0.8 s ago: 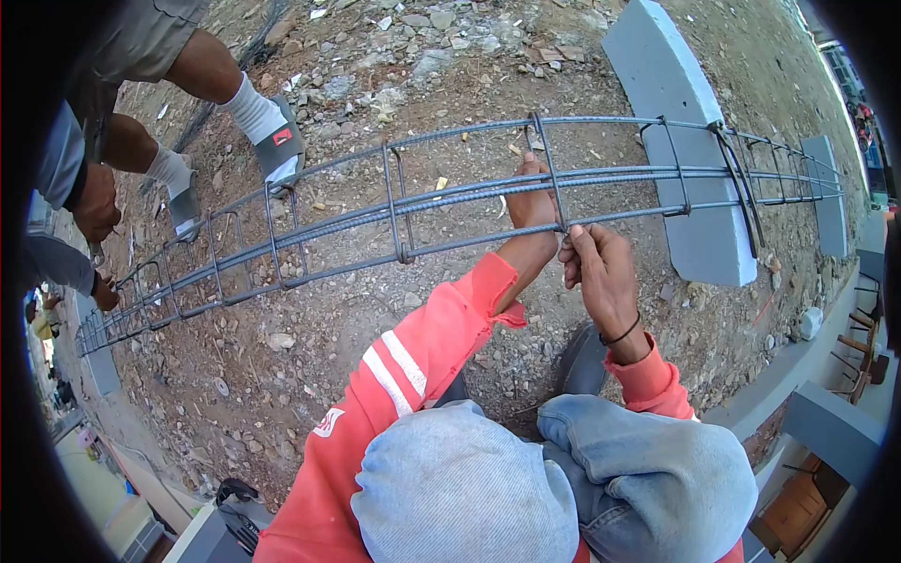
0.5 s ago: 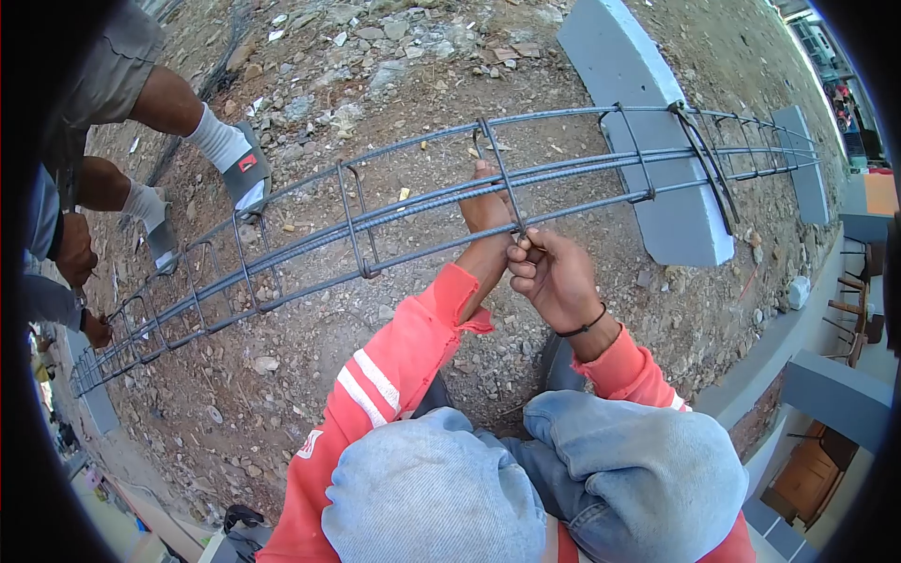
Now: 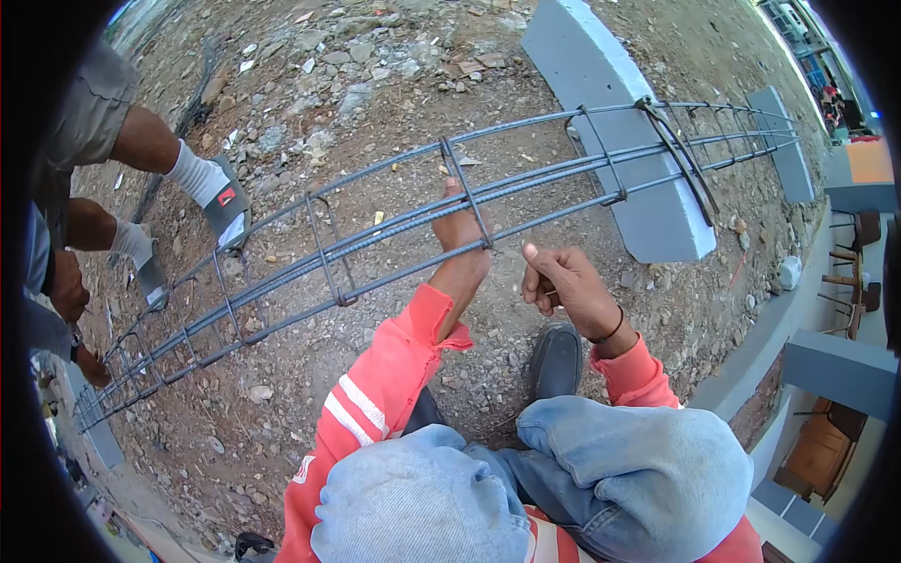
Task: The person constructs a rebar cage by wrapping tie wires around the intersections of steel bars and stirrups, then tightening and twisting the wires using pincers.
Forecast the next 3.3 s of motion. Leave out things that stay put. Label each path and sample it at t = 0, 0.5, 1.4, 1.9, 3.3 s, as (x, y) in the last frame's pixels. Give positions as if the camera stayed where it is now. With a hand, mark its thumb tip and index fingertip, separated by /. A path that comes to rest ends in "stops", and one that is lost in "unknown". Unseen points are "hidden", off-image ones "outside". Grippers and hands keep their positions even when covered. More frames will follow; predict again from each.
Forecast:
steel pincers: (679, 155) (669, 139) (559, 288) (528, 285) (532, 314)
right hand: (526, 251)/(532, 290) (664, 160)/(679, 154) (590, 326)/(569, 290) (560, 334)/(548, 289) (521, 353)/(518, 329)

